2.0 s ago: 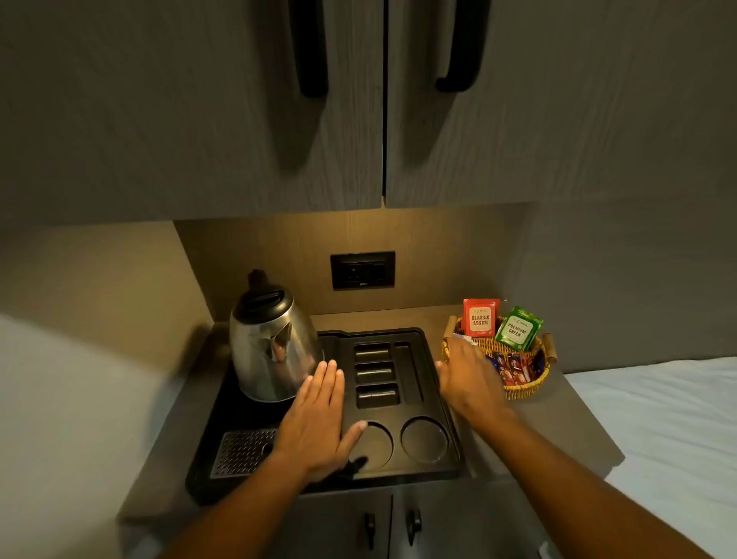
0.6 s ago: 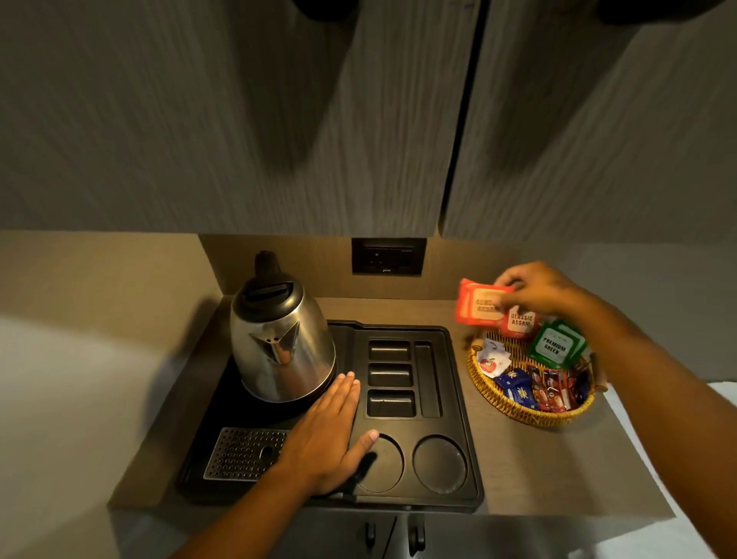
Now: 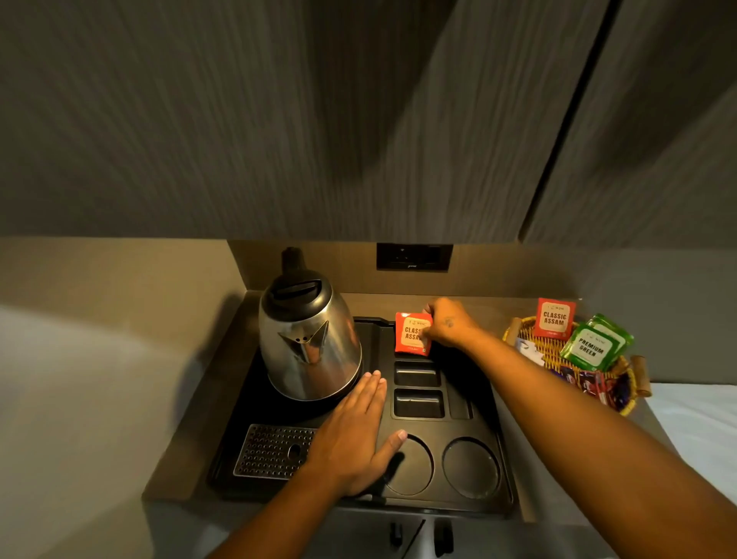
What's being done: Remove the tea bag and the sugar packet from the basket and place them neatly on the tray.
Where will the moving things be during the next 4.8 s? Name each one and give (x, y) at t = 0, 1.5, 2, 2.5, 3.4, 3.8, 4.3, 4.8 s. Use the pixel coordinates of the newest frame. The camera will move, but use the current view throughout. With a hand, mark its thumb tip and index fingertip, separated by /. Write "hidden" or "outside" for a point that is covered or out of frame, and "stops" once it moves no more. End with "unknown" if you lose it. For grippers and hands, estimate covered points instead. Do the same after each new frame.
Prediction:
green Premium Green tea bag: (590, 348) (413, 363) stops
white sugar packet: (530, 352) (530, 352) (530, 352) (535, 347) (430, 399) stops
blue sachets: (564, 376) (564, 376) (564, 376) (564, 376) (538, 383) (535, 364) (440, 354) (441, 358)
right hand: (417, 337)/(421, 325) (418, 359)/(417, 348) (531, 368)/(538, 348) (530, 349)/(533, 349) (542, 391)/(549, 387) (542, 368)/(537, 358) (455, 368)/(451, 357) (449, 369)/(437, 345)

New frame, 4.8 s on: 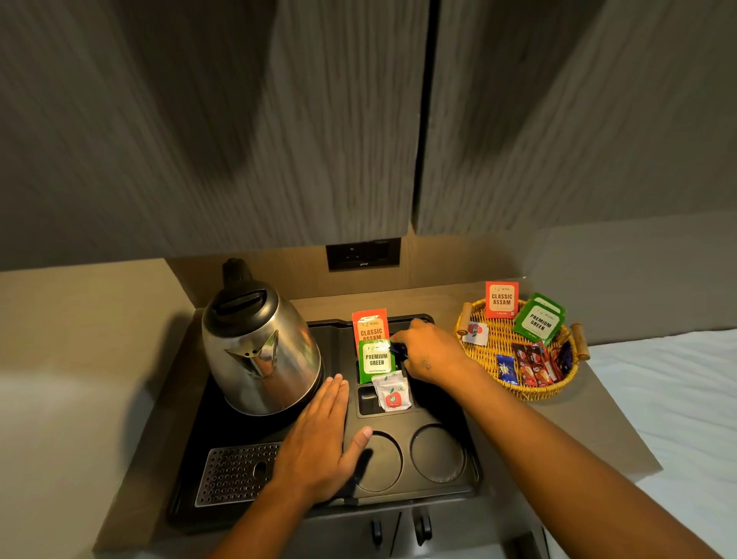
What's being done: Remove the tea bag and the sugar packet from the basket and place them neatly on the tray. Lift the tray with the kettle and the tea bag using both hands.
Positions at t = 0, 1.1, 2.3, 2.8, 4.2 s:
black serving tray: (325, 415) (325, 415) (325, 415) (325, 415) (331, 382)
steel electric kettle: (260, 347) (260, 347) (260, 347) (260, 347) (256, 287)
red Classic Assam tea bag: (371, 328) (371, 328) (371, 328) (371, 328) (380, 287)
green Premium Green tea bag: (377, 361) (377, 361) (377, 361) (377, 361) (383, 322)
white sugar packet: (391, 392) (391, 392) (391, 392) (391, 392) (391, 357)
blue sachets: (398, 350) (410, 350) (414, 348) (414, 348) (435, 315)
red coffee sachets: (530, 365) (530, 365) (418, 378) (417, 380) (434, 348)
left hand: (370, 427)/(345, 374) (368, 426)/(344, 374) (368, 425)/(345, 375) (365, 427)/(344, 379) (182, 360)/(187, 371)
right hand: (408, 360)/(395, 338) (412, 359)/(411, 347) (407, 381)/(420, 377) (440, 380)/(447, 383) (469, 336)/(470, 356)

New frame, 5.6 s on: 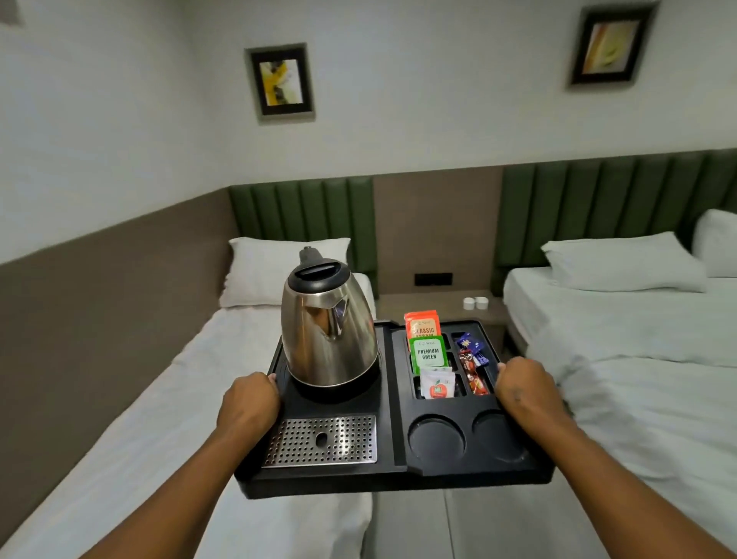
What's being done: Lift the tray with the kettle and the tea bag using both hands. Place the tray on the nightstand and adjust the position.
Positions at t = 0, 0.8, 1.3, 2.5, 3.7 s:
black serving tray: (391, 403) (429, 272) (421, 271) (422, 302) (422, 302)
steel electric kettle: (327, 323) (400, 249) (400, 259) (406, 287) (406, 287)
red Classic Assam tea bag: (423, 326) (443, 250) (433, 256) (432, 290) (432, 290)
green Premium Green tea bag: (428, 354) (445, 257) (434, 262) (433, 297) (433, 297)
white sugar packet: (438, 384) (449, 269) (437, 270) (435, 302) (435, 302)
blue sachets: (471, 348) (466, 259) (449, 262) (444, 295) (444, 295)
red coffee sachets: (473, 375) (466, 270) (449, 270) (444, 300) (444, 300)
white cup: (469, 303) hidden hidden (459, 288) (434, 299)
white cup: (483, 303) (483, 303) (483, 303) (483, 303) (447, 309)
left hand: (271, 373)/(268, 398) (375, 263)/(375, 273) (384, 268)/(384, 272) (421, 305)/(414, 307) (439, 315)/(433, 305)
right hand: (504, 366)/(506, 383) (480, 264)/(481, 275) (457, 264)/(458, 272) (465, 298)/(469, 295) (442, 313)/(449, 305)

